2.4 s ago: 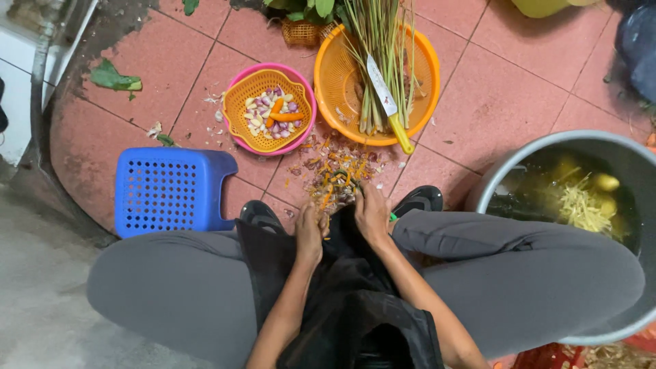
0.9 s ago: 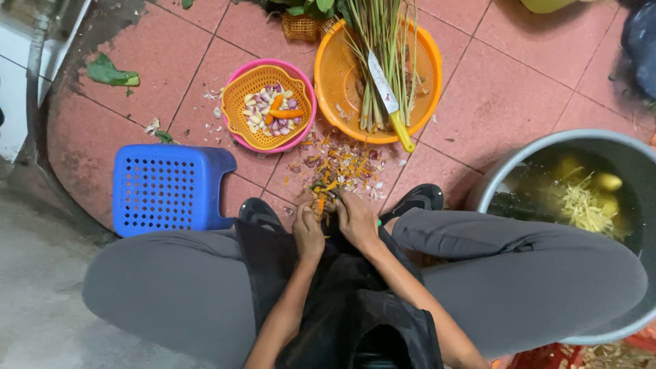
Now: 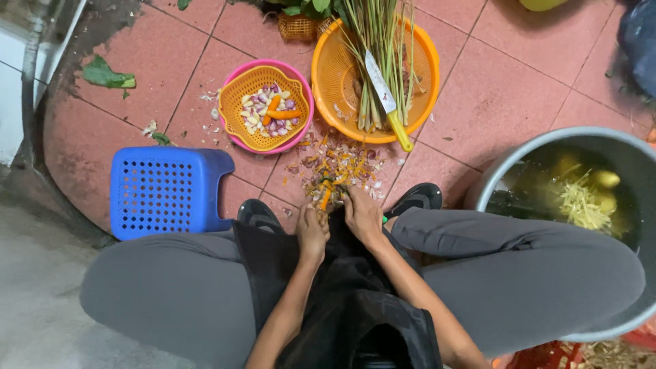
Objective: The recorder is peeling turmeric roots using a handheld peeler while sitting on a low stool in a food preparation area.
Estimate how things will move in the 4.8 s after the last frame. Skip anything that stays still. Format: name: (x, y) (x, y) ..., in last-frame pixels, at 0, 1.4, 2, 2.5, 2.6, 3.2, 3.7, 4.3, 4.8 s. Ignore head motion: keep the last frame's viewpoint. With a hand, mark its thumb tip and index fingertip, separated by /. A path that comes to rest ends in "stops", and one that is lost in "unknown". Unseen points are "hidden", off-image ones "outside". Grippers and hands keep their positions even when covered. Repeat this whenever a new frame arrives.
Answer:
green-handled peeler: (350, 195) (361, 190) (336, 204) (350, 190) (335, 207) (336, 204) (357, 186) (342, 194) (338, 198)
left hand: (309, 204)/(319, 200) (312, 202)/(320, 211) (310, 203)/(320, 215) (310, 204)/(316, 219) (310, 205)/(316, 218) (313, 203)/(322, 206) (302, 205)/(315, 209) (312, 207)/(320, 207) (322, 204)/(322, 195)
right hand: (344, 197)/(346, 192) (360, 194)/(363, 185) (333, 210)/(336, 200) (351, 196)/(355, 188) (340, 206)/(343, 197) (336, 209)/(340, 204) (351, 191)/(354, 185) (340, 199)/(342, 193) (338, 202)/(340, 196)

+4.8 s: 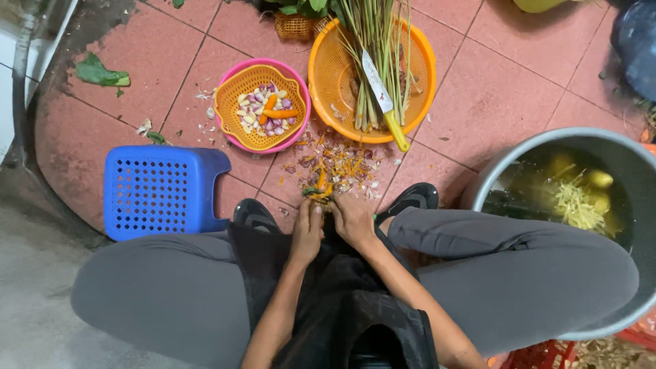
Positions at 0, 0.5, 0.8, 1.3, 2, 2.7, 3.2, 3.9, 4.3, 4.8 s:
orange turmeric root: (320, 192) (319, 191) (323, 193) (320, 196) (320, 192) (326, 199) (320, 207) (318, 208) (326, 212) (318, 198)
green-handled peeler: (332, 200) (333, 198) (334, 200) (345, 188) (349, 181) (361, 173) (359, 185) (368, 193) (356, 202) (358, 198)
left hand: (317, 206)/(316, 197) (316, 209)/(310, 197) (317, 209)/(313, 198) (312, 208)/(317, 204) (314, 212)/(308, 198) (315, 215)/(321, 203) (316, 214)/(324, 208) (317, 217)/(320, 207) (328, 213)/(325, 203) (315, 206)/(324, 204)
right hand: (333, 204)/(334, 197) (335, 201)/(335, 193) (338, 197)/(339, 188) (343, 194)/(346, 186) (344, 192)/(346, 184) (363, 180)/(359, 185) (359, 192)/(361, 184) (365, 200)/(365, 190) (341, 211)/(342, 199) (344, 215)/(353, 189)

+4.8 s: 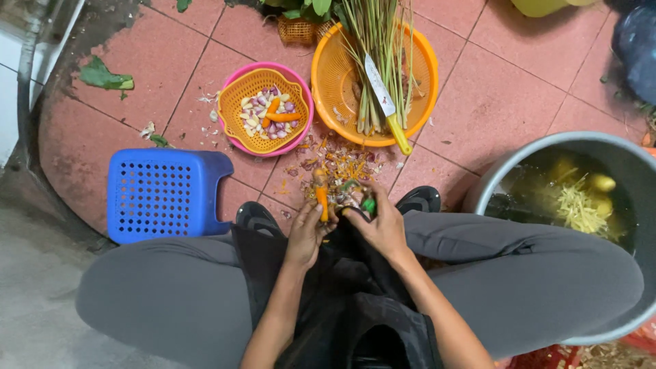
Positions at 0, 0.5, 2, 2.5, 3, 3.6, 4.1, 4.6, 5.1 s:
orange turmeric root: (322, 199) (332, 198) (330, 218) (333, 209) (325, 205) (328, 204) (323, 202) (326, 203) (331, 210)
green-handled peeler: (363, 200) (374, 182) (349, 210) (365, 188) (358, 191) (362, 189) (359, 190) (344, 205) (351, 197)
left hand: (319, 207)/(328, 205) (322, 210)/(331, 216) (327, 213)/(336, 218) (324, 213)/(334, 220) (321, 212)/(330, 216) (321, 212)/(329, 216) (321, 214)/(321, 213) (322, 215)/(322, 211) (335, 219)/(329, 213)
right hand: (348, 216)/(357, 191) (366, 192)/(367, 179) (348, 212)/(350, 197) (357, 200)/(358, 190) (358, 198)/(361, 186) (353, 201)/(353, 191) (356, 197)/(357, 187) (346, 205)/(347, 192) (351, 191)/(349, 196)

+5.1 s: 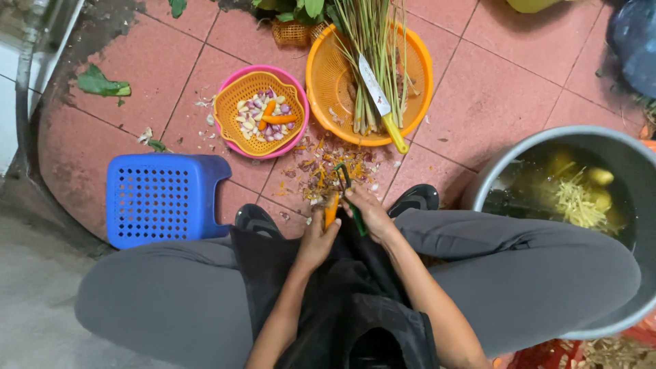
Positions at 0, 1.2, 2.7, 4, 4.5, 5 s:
orange turmeric root: (331, 210) (323, 199) (324, 201) (321, 205) (318, 207) (320, 181)
green-handled peeler: (351, 197) (360, 187) (358, 190) (368, 191) (350, 198) (376, 175)
left hand: (335, 219)/(329, 213) (322, 212)/(321, 201) (324, 211)/(332, 211) (321, 214)/(320, 204) (319, 214)/(318, 204) (321, 188)/(303, 167)
right hand: (350, 191)/(348, 196) (357, 194)/(359, 183) (355, 194)/(358, 184) (362, 196)/(364, 184) (354, 199)/(356, 187) (374, 183)/(382, 176)

